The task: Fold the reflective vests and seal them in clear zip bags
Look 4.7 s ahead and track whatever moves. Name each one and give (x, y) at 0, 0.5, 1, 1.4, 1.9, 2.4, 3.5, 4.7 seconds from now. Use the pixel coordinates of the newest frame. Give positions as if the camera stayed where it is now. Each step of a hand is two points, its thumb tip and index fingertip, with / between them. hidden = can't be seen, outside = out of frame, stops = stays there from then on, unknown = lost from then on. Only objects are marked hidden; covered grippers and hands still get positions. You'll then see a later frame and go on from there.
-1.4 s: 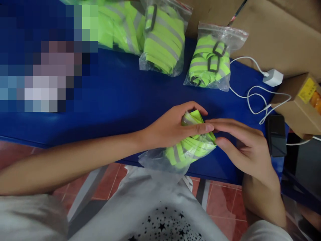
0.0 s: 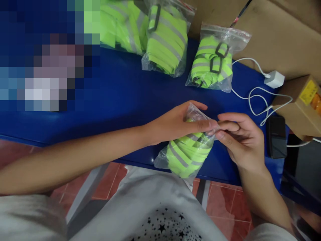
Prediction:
neon reflective vest in clear zip bag: (188, 147) (186, 149) (183, 149) (182, 151) (189, 142) (179, 151) (182, 141) (185, 145)
left hand: (219, 124)/(208, 110) (216, 135)/(216, 119) (214, 133)/(213, 121) (215, 136)/(215, 123) (212, 118)/(214, 104) (214, 128)/(220, 119) (215, 120)/(214, 100) (206, 145)/(220, 107)
right hand: (214, 135)/(219, 117) (214, 147)/(210, 126) (208, 146)/(206, 127) (208, 148)/(202, 128) (214, 138)/(218, 112) (210, 165)/(218, 158) (208, 147)/(213, 145) (217, 154)/(220, 152)

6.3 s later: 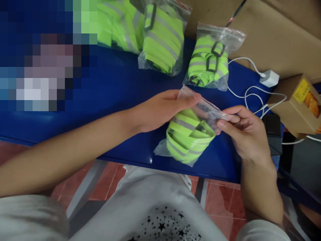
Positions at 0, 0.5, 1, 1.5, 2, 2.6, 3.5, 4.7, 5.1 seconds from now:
neon reflective vest in clear zip bag: (191, 131) (193, 130) (193, 130) (193, 131) (194, 135) (193, 141) (191, 146) stops
left hand: (204, 96)/(208, 109) (200, 83)/(209, 105) (199, 83)/(205, 105) (199, 87)/(207, 111) (202, 95)/(204, 117) (210, 132)/(211, 122) (207, 135)/(207, 131) (208, 122)/(202, 128) (204, 115)/(200, 119)
right hand: (214, 124)/(219, 117) (225, 115)/(228, 119) (222, 114)/(226, 119) (218, 116)/(220, 118) (217, 118)/(219, 119) (212, 121)/(214, 122) (209, 123)/(210, 126) (207, 126)/(208, 127) (214, 119)/(211, 125)

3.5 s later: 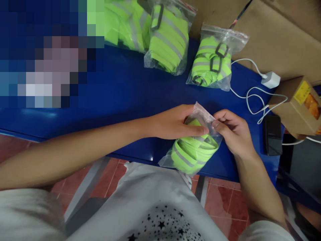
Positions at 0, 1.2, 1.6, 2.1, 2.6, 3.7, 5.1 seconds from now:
neon reflective vest in clear zip bag: (194, 144) (195, 146) (196, 144) (195, 145) (198, 143) (195, 125) (203, 123)
left hand: (210, 133)/(210, 129) (211, 120)/(205, 126) (207, 113)/(203, 117) (205, 114)/(202, 119) (206, 111)/(197, 119) (200, 94)/(197, 99) (203, 82)/(206, 99)
right hand: (211, 122)/(212, 125) (209, 125)/(211, 125) (217, 117)/(213, 124) (214, 116)/(217, 127) (221, 112)/(217, 121) (225, 112)/(223, 116) (219, 119)/(211, 111)

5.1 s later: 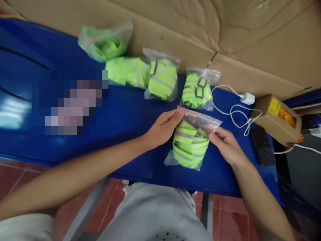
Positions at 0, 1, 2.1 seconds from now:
neon reflective vest in clear zip bag: (192, 139) (236, 99) (239, 104)
bagged neon vest with two black buckles: (199, 90) (201, 95) (201, 118)
left hand: (188, 109)/(194, 119) (189, 108)/(195, 102) (204, 134)/(198, 134)
right hand: (207, 135)/(201, 127) (244, 100)/(232, 95) (197, 139)/(202, 132)

